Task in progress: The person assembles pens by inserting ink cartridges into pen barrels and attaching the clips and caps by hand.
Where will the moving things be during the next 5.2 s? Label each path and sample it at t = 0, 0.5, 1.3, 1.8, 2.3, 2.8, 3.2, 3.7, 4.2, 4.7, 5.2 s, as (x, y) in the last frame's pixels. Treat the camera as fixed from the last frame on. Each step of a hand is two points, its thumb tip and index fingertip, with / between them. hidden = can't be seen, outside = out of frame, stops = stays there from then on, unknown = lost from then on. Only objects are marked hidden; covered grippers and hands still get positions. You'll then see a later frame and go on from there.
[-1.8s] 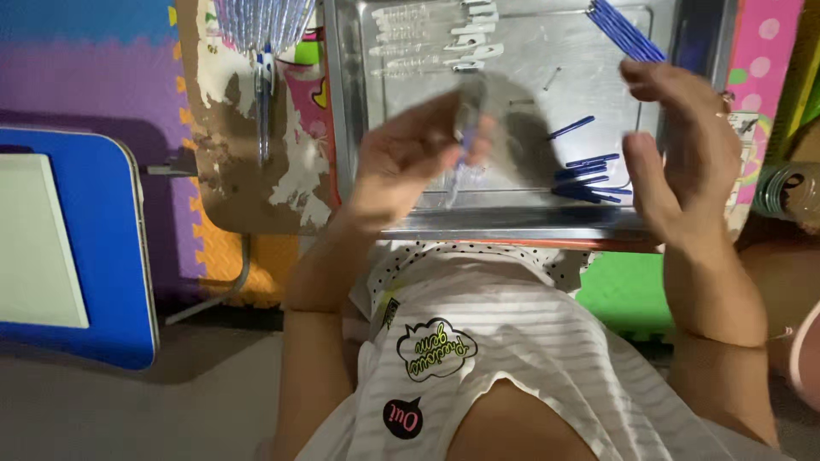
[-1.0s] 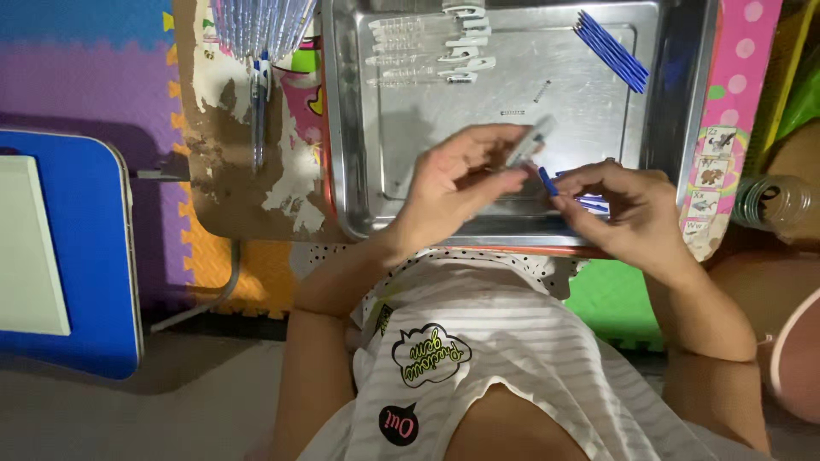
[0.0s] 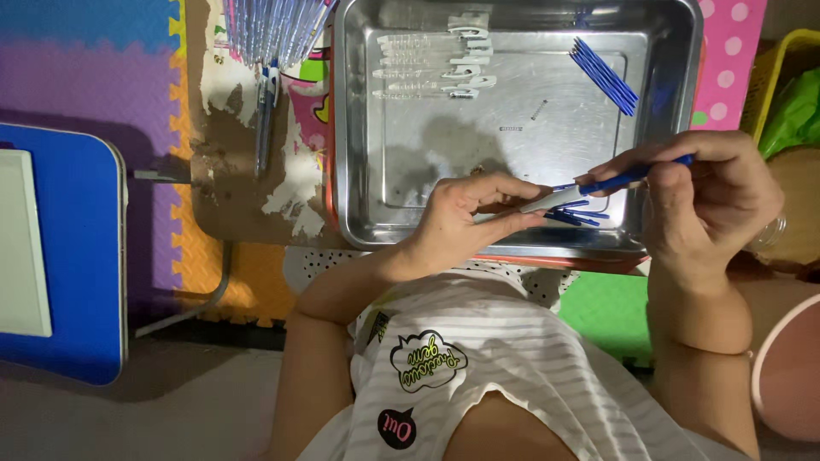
clear pen barrel with white clip: (528, 206) (541, 208) (556, 189) (557, 195) (564, 161) (554, 154) (558, 157) (539, 159) (535, 168) (363, 130) (266, 108)
short blue pen plunger: (630, 177) (600, 184) (624, 146) (619, 131) (613, 117) (600, 96) (594, 103) (580, 100) (572, 116) (378, 82) (275, 64)
left hand: (539, 229)/(539, 193) (548, 235)/(552, 200) (543, 227)/(554, 208) (552, 227)/(555, 211) (545, 204)/(554, 164) (541, 195)/(551, 158) (542, 197)/(545, 157) (534, 200)/(534, 166) (534, 206)/(534, 174) (373, 162)/(383, 139) (270, 123)/(243, 106)
right hand: (666, 165)/(659, 157) (618, 162)/(610, 172) (649, 172)/(651, 124) (635, 181)/(633, 141) (548, 159)/(665, 82) (659, 126)/(619, 95) (549, 166)/(602, 110) (551, 161)/(616, 66) (573, 163)/(560, 93) (571, 194)/(622, 95) (624, 186)/(667, 127)

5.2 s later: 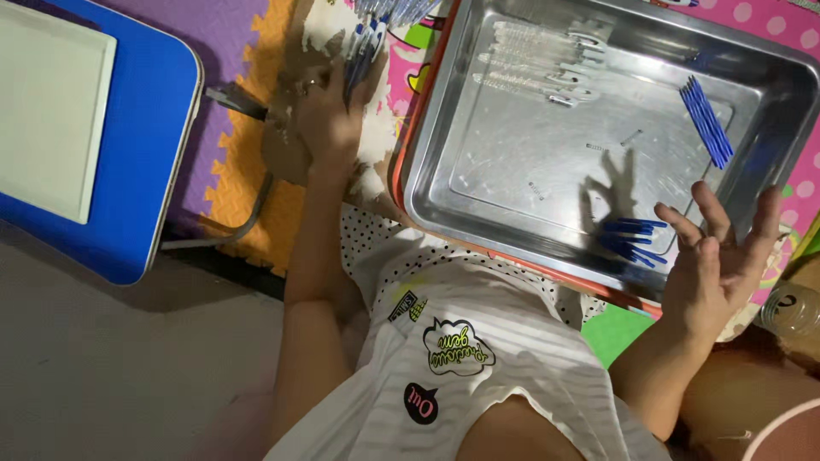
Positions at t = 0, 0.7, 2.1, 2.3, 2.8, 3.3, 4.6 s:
clear pen barrel with white clip: (361, 67) (360, 65) (371, 81) stops
thin blue ink cartridge: hidden hidden hidden hidden hidden (635, 215) (664, 236)
small metal spring: hidden hidden hidden hidden (591, 183) (599, 207) hidden
left hand: (360, 82)/(340, 58) (361, 82)/(335, 46) (475, 202)/(526, 178) (520, 193)/(529, 191) (578, 197)/(594, 178) (586, 212)/(606, 195) (522, 117)/(548, 102)
right hand: (707, 241)/(773, 194) (589, 224)/(588, 213) (711, 155)/(719, 144) (713, 152)/(720, 143) (709, 190)/(709, 196) (682, 218)/(672, 215) (652, 252)/(668, 232)

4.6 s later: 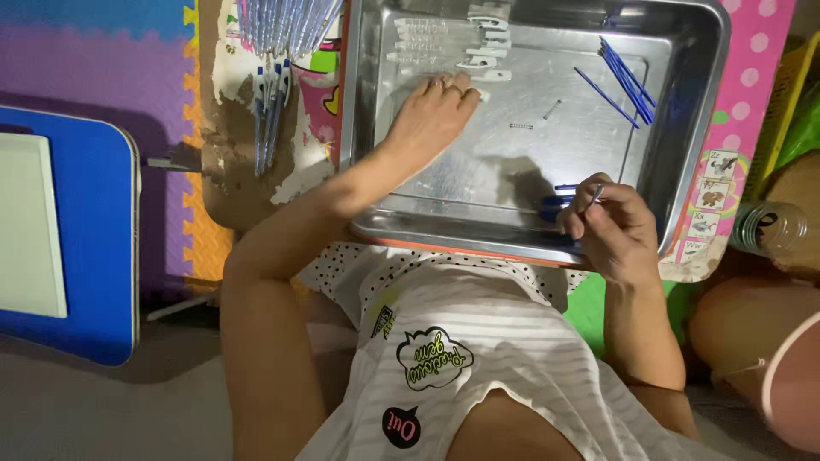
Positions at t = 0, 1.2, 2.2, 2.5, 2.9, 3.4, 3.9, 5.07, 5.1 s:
clear pen barrel with white clip: (442, 87) (497, 193) (460, 178) (467, 182) (502, 204) (524, 226) (533, 230) (555, 238) (555, 238)
thin blue ink cartridge: (594, 197) (574, 188) hidden hidden hidden hidden hidden hidden hidden
short blue pen plunger: hidden hidden (590, 183) (581, 176) (565, 212) (612, 207) (588, 209) (631, 195) (631, 195)
left hand: (447, 111)/(466, 89) (510, 198)/(525, 180) (470, 186)/(460, 164) (491, 183)/(485, 170) (532, 216)/(526, 183) (542, 246)/(541, 212) (550, 248)/(549, 212) (547, 267)/(559, 233) (549, 266)/(560, 232)
right hand: (590, 215)/(595, 194) (572, 200)/(587, 167) (629, 144)/(631, 150) (610, 185)/(608, 181) (582, 221)/(587, 211) (656, 204)/(657, 191) (596, 203)/(593, 196) (644, 194)/(616, 173) (646, 195)/(617, 173)

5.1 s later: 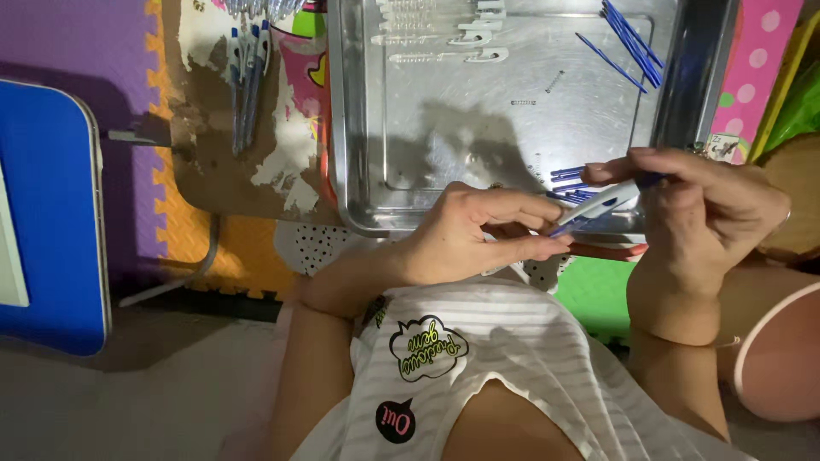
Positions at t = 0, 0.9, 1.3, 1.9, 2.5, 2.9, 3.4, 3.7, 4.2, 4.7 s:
clear pen barrel with white clip: (564, 225) (555, 194) (559, 201) (546, 189) (262, 80) (256, 72) (264, 92) stops
short blue pen plunger: (647, 181) (626, 165) (641, 177) (616, 156) (366, 68) (271, 35) stops
small metal spring: (523, 102) (523, 102) (523, 102) (523, 102) (523, 102) (523, 102) (523, 102) (525, 110) (530, 126) (544, 202)
thin blue ink cartridge: (611, 63) (611, 63) (611, 63) (611, 63) (611, 63) (611, 63) (611, 63) (611, 63) (631, 66) (722, 225)
left hand: (555, 256)/(569, 219) (541, 201)/(548, 184) (555, 213)/(550, 194) (528, 196)/(527, 192) (269, 97)/(254, 88) (268, 80)/(219, 59) (459, 63)/(479, 47) (511, 92)/(520, 82) (526, 138)/(528, 122) (536, 210)/(542, 195)
right hand: (667, 181)/(634, 156) (541, 197)/(604, 110) (678, 145)/(591, 72) (535, 183)/(576, 100) (631, 180)/(680, 122) (621, 180)/(671, 128) (621, 182)/(660, 137) (633, 114)/(637, 90) (627, 105)/(635, 88) (703, 228)/(703, 207)

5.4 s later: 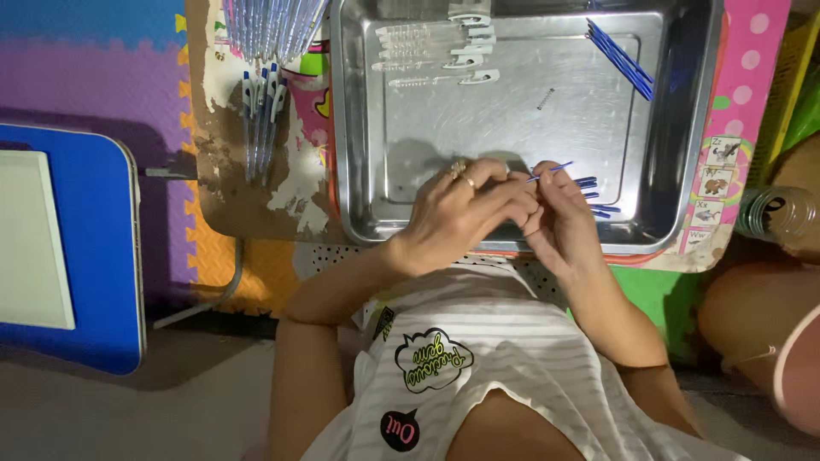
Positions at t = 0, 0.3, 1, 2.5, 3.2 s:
small metal spring: (532, 178) (537, 178) (549, 180) hidden hidden
thin blue ink cartridge: (548, 172) (638, 170) (632, 179) hidden hidden
clear pen barrel with white clip: (443, 81) (443, 78) (488, 185) (468, 183) (461, 189)
left hand: (513, 191)/(518, 180) (458, 101)/(485, 64) (514, 192)/(512, 163) (475, 190)/(479, 168) (460, 181)/(465, 161)
right hand: (552, 177)/(543, 173) (645, 171)/(641, 160) (642, 178)/(639, 172) (611, 183)/(628, 146) (596, 218)/(593, 202)

